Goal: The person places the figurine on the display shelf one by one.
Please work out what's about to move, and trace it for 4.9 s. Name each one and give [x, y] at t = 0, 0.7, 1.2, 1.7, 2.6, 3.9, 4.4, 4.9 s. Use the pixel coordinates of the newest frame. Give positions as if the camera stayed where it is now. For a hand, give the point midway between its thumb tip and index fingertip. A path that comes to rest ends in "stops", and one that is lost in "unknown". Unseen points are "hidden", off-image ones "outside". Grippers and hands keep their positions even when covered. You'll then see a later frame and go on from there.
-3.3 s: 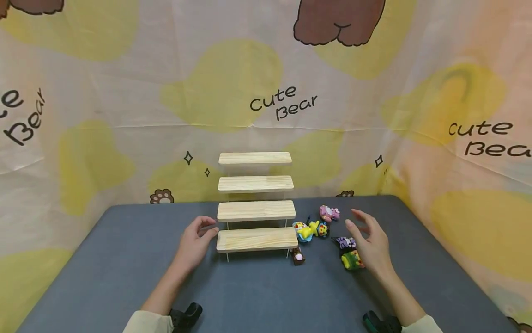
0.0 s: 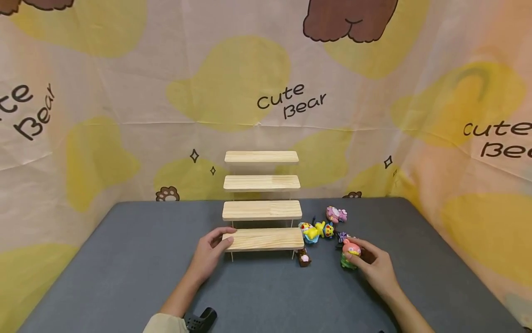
pink and green figurine: [350, 254] [331, 236] [310, 224] [284, 203] [269, 215] [256, 227] stops
right hand: [343, 247] [322, 234] [300, 219] [276, 199] [259, 210] [246, 226] stops

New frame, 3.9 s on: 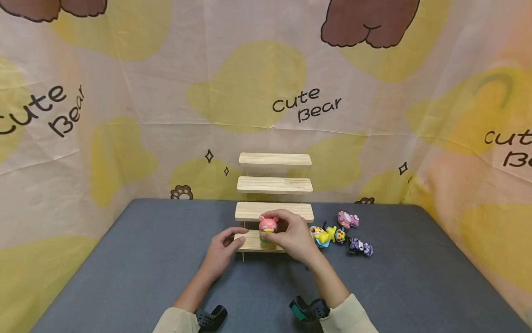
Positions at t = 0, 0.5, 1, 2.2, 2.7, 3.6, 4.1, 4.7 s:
right hand: [258, 227] [258, 228] [256, 230] [250, 229] [258, 223] [310, 203] [311, 211] [310, 221]

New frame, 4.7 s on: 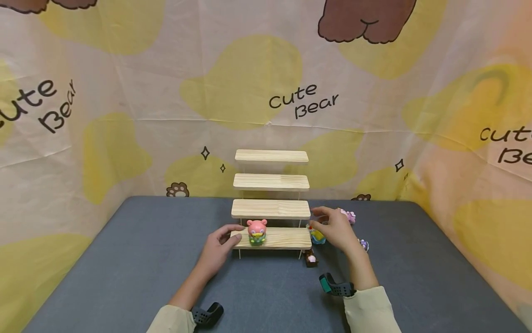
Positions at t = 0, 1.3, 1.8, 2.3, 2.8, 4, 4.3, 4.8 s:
white-hooded yellow figurine: [318, 235] [317, 234] [322, 225] [326, 216] [326, 214] [307, 219] [299, 221] [289, 229]
right hand: [307, 218] [311, 234] [314, 221] [316, 209] [313, 208] [295, 213] [288, 216] [277, 227]

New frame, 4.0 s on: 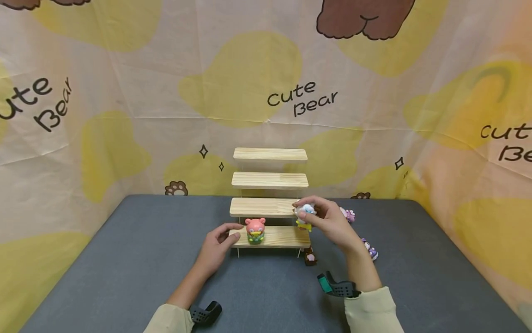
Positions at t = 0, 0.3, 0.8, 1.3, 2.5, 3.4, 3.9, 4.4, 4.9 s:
white-hooded yellow figurine: [305, 217] [297, 220] [287, 228] [282, 231] stops
right hand: [293, 212] [286, 215] [276, 226] [269, 229] [272, 226] [275, 228] [281, 223] [306, 228] [318, 240]

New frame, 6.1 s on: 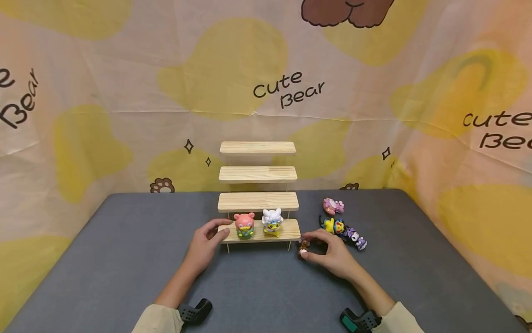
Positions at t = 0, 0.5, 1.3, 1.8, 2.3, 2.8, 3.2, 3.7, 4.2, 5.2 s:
small brown figurine: [304, 248] [310, 243] [311, 243] [311, 242] [313, 239] [311, 234] [305, 228] [293, 214] [274, 196] [246, 189]
right hand: [298, 247] [302, 241] [301, 245] [302, 244] [304, 242] [302, 235] [296, 229] [285, 215] [265, 198] [237, 192]

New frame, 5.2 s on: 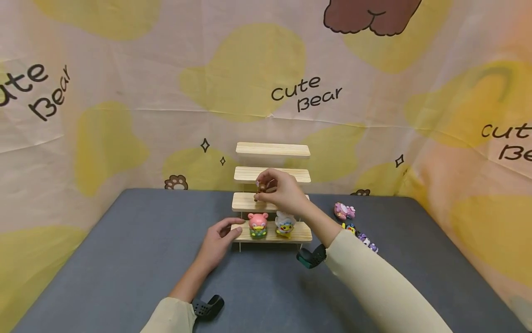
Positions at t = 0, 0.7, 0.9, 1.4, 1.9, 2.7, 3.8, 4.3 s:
right hand: [253, 191] [250, 196] [248, 195] [262, 189] [300, 201] [342, 214] [347, 220] [345, 227]

